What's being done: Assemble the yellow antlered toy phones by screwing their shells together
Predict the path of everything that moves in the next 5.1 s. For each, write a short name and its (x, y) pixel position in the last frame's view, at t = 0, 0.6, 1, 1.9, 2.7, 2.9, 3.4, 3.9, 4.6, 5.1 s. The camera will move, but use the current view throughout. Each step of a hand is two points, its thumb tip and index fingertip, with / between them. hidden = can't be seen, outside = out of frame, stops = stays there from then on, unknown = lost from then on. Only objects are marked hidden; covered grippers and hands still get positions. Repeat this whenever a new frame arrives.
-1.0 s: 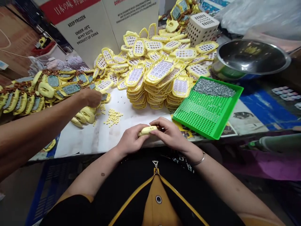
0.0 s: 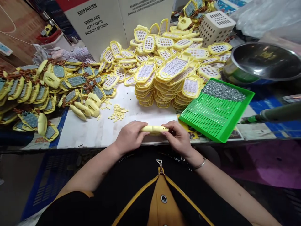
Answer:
yellow antlered toy phone: (154, 129) (167, 124) (169, 123) (171, 124) (170, 128) stops
grey electric screwdriver: (280, 114) outside outside outside (276, 112) (280, 110) outside outside outside outside
left hand: (151, 133)/(151, 125) (172, 126)/(171, 120) (177, 121)/(174, 116) (176, 121)/(175, 118) (179, 123)/(177, 120) (179, 123)/(176, 120) (177, 123)/(176, 120) (174, 123)/(175, 120) (177, 123)/(175, 119) (179, 127)/(176, 121)
right hand: (161, 130)/(161, 128) outside (236, 93)/(242, 82) (239, 96)/(239, 86) (186, 117)/(190, 112) (186, 118)/(193, 114) (197, 121)/(201, 108) (228, 92)/(235, 83) (217, 96)/(225, 86) (224, 106)/(237, 91)

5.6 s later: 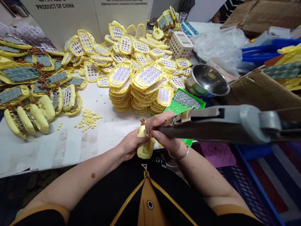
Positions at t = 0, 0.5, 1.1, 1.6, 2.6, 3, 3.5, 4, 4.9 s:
yellow antlered toy phone: (145, 143) (146, 145) (143, 133) stops
grey electric screwdriver: (219, 124) (203, 129) (232, 103) (237, 104) (237, 157) (254, 155) (232, 98) (226, 99) (229, 180)
left hand: (155, 138)/(153, 131) (154, 144)/(151, 136) (145, 127)/(143, 120) (141, 125)/(141, 120) (142, 125)/(142, 122) (148, 131)/(144, 124) (147, 129)/(143, 122) stops
right hand: (150, 134)/(155, 127) (155, 137)/(161, 133) (186, 110)/(190, 101) (188, 110)/(192, 102) (164, 152)/(168, 148) (177, 155)/(181, 145) (184, 108)/(188, 100) (182, 107)/(186, 99) (152, 163)/(155, 163)

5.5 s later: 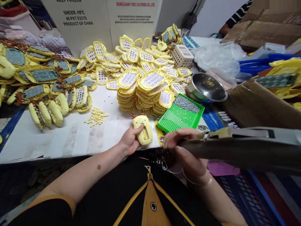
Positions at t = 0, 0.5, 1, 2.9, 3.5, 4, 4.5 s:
yellow antlered toy phone: (142, 130) (139, 139) (132, 127) hidden hidden hidden hidden
grey electric screwdriver: (245, 148) (217, 124) stops
yellow back shell with circuit board: hidden hidden hidden (32, 121) (1, 126) (42, 127) (97, 132)
yellow front shell with keypad: (128, 79) (128, 79) (128, 79) (128, 79) (124, 81) (118, 130) (131, 137)
left hand: (144, 126)/(142, 122) (140, 147)/(140, 132) (134, 130)/(133, 120) (42, 116)/(36, 118) outside (0, 117)/(31, 103) (85, 124)/(103, 119)
right hand: (171, 151)/(173, 138) (142, 152)/(138, 139) (135, 136)/(131, 131) (122, 135)/(117, 134) (119, 87)/(119, 90) (129, 152)/(124, 148) (140, 136)/(141, 129)

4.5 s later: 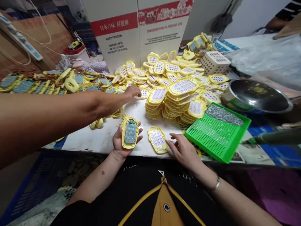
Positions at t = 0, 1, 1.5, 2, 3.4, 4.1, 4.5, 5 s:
yellow back shell with circuit board: (130, 132) (75, 130) (85, 124) (126, 127) (145, 139) (146, 140) (146, 142) (147, 145)
brown toy antlers: hidden hidden (110, 114) (138, 125) (159, 121) (158, 125) (160, 128) (163, 129)
left hand: (122, 125)/(134, 122) (59, 128)/(71, 122) (71, 122)/(82, 114) (121, 121)/(130, 119) (140, 128)/(154, 134) (142, 130)/(155, 136) (143, 131)/(157, 138) (145, 132)/(159, 140)
right hand: (167, 142)/(168, 135) (120, 126)/(121, 127) (115, 117)/(115, 118) (142, 120)/(144, 122) (162, 128)/(160, 121) (159, 131)/(158, 130) (162, 127)/(159, 119) (163, 130)/(162, 131)

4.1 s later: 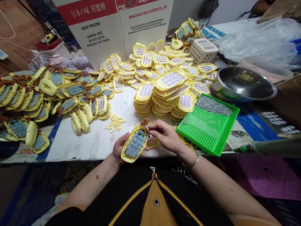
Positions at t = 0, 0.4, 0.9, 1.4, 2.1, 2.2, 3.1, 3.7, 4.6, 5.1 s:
yellow back shell with circuit board: (135, 144) (135, 146) (136, 150) (138, 152) (129, 135) (128, 135) (136, 136) (143, 137) (145, 134) (151, 137)
yellow front shell with keypad: (152, 142) (152, 142) (152, 142) (152, 142) (146, 135) (146, 133) (143, 134) (147, 137) (143, 138) (149, 140)
brown toy antlers: (146, 126) (148, 129) (151, 132) (151, 132) (128, 118) (127, 117) (138, 118) (147, 119) (140, 127) (153, 131)
left hand: (130, 134)/(144, 138) (131, 134)/(146, 140) (133, 135)/(149, 143) (139, 142)/(148, 147) (123, 127)/(130, 123) (122, 127)/(129, 122) (144, 138)/(141, 123) (149, 136)/(144, 120) (145, 135)/(141, 127) (147, 135)/(149, 130)
right hand: (148, 133)/(148, 131) (150, 129)/(147, 120) (150, 133)/(151, 133) (144, 136)/(148, 135) (148, 129)/(145, 133) (150, 129)/(143, 131) (141, 145)/(140, 126) (144, 147)/(138, 129) (151, 140)/(146, 130) (154, 141)/(152, 132)

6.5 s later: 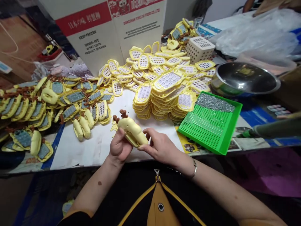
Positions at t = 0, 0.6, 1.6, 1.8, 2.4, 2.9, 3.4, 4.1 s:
grey electric screwdriver: (275, 129) (275, 129) (275, 129) (275, 129) outside (292, 106) (285, 109) outside
yellow back shell with circuit board: (132, 132) (146, 127) (160, 138) (169, 143) (170, 140) (170, 139) (169, 139) (171, 143)
yellow front shell with keypad: (130, 139) (144, 134) hidden hidden hidden hidden hidden hidden
brown toy antlers: (120, 116) (127, 115) (150, 120) (164, 123) (166, 121) (166, 121) (166, 122) (170, 126)
left hand: (124, 126)/(132, 121) (140, 126)/(138, 115) (163, 131)/(161, 123) (172, 135)/(174, 134) (176, 135)/(175, 131) (175, 133)/(173, 131) (175, 134)/(174, 131) (180, 141)/(178, 134)
right hand: (136, 144)/(141, 134) (148, 142)/(141, 131) (230, 160)/(238, 151) outside (267, 110)/(260, 97) (221, 101)/(221, 98) (215, 105)/(215, 101) (220, 130)/(213, 122)

